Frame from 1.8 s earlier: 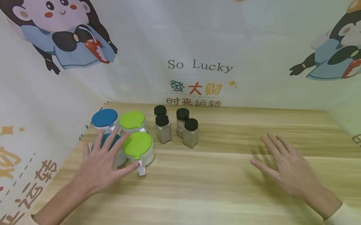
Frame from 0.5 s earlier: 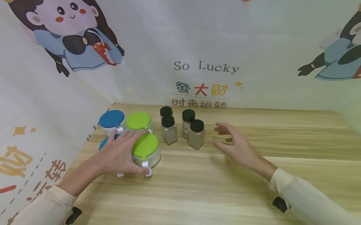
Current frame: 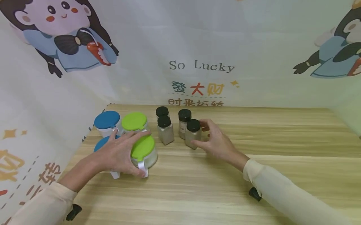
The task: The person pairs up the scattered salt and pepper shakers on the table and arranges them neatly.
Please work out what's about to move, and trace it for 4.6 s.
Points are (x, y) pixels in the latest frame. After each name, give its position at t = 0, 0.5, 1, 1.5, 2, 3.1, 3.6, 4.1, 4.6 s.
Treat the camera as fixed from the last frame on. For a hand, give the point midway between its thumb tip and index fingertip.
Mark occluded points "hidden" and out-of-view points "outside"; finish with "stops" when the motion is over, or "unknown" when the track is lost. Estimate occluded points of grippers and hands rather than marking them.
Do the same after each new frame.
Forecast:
white seasoning pot with green lid: (143, 151) (144, 151) (144, 154) (156, 154) (182, 159) (233, 148) (252, 145) (273, 145) (284, 147)
square shaker with black cap: (193, 134) (193, 134) (197, 136) (206, 147) (219, 154) (255, 149) (274, 146) (294, 146) (306, 148)
left hand: (147, 149) (148, 149) (149, 152) (161, 154) (186, 159) (232, 149) (248, 147) (260, 146) (271, 149)
right hand: (189, 130) (187, 130) (191, 132) (198, 143) (210, 148) (244, 142) (262, 139) (278, 139) (289, 140)

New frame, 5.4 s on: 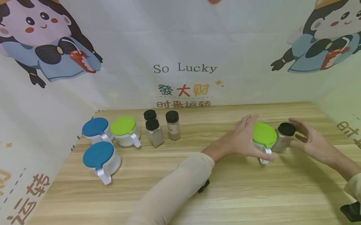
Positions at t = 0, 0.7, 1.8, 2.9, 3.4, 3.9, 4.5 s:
white seasoning pot with blue lid: (102, 159) (102, 159) (102, 159) (101, 159) (103, 159) (107, 159) (137, 160)
round labeled shaker with black cap: (173, 125) (173, 125) (173, 125) (172, 126) (173, 126) (178, 122) (200, 139)
left hand: (255, 134) (215, 112) (154, 111) (108, 155) (109, 154) (114, 155) (141, 157)
right hand: (275, 127) (240, 102) (180, 109) (168, 121) (168, 122) (172, 119) (193, 132)

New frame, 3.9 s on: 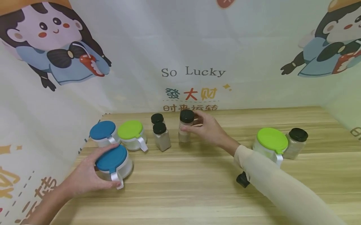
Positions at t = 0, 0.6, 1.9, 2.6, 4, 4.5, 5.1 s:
white seasoning pot with blue lid: (115, 162) (144, 164) (203, 150) (207, 147) stops
round labeled shaker with black cap: (186, 126) (209, 143) (225, 148) (227, 143) stops
left hand: (121, 158) (149, 160) (203, 148) (206, 145) (147, 132) (136, 127) (138, 133)
right hand: (179, 122) (201, 136) (215, 141) (217, 137) (187, 125) (165, 125) (156, 131)

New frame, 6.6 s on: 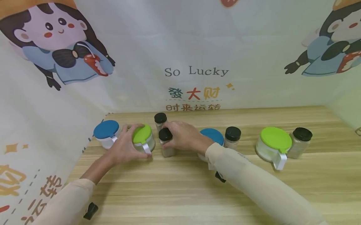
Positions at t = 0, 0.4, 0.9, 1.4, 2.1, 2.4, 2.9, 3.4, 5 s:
white seasoning pot with green lid: (142, 138) (142, 147) (150, 160) (166, 174) (214, 187) (240, 184) (269, 176) (285, 170) (311, 186)
square shaker with black cap: (166, 142) (166, 143) (173, 156) (190, 170) (241, 186) (268, 187) (296, 179) (311, 173) (338, 180)
left hand: (146, 138) (146, 146) (156, 160) (171, 175) (218, 189) (240, 186) (268, 179) (281, 172) (298, 181)
right hand: (159, 136) (157, 136) (164, 148) (180, 163) (228, 177) (252, 178) (276, 172) (290, 164) (315, 155)

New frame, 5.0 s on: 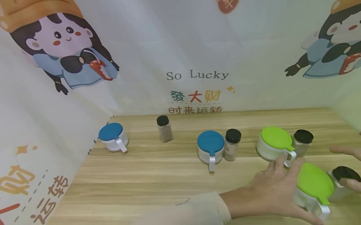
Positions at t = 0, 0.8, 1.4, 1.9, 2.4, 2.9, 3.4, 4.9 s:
white seasoning pot with green lid: (311, 188) (298, 188) stops
square shaker with black cap: (341, 182) hidden hidden hidden hidden (333, 186) stops
small shaker with black cap: (164, 129) (164, 129) (164, 129) (164, 129) (164, 129) (164, 129) (163, 129) (164, 136)
left hand: (299, 183) (240, 174) (209, 162) (197, 162) (174, 159) (118, 137) (117, 136) (125, 136)
right hand: (316, 157) (274, 155) (274, 155) (272, 158) (271, 150) (200, 136) (157, 122) (156, 130)

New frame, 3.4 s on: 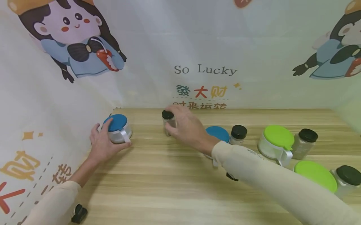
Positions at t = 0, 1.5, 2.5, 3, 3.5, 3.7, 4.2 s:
white seasoning pot with blue lid: (118, 128) (124, 132) (149, 142) (164, 160) (184, 177) (194, 181) (216, 180)
small shaker with black cap: (169, 123) (168, 130) (171, 138) (188, 157) (210, 177) (220, 183) (239, 177)
left hand: (121, 129) (129, 129) (154, 142) (169, 159) (190, 175) (200, 180) (218, 179)
right hand: (164, 116) (161, 124) (163, 131) (179, 148) (200, 168) (210, 173) (227, 168)

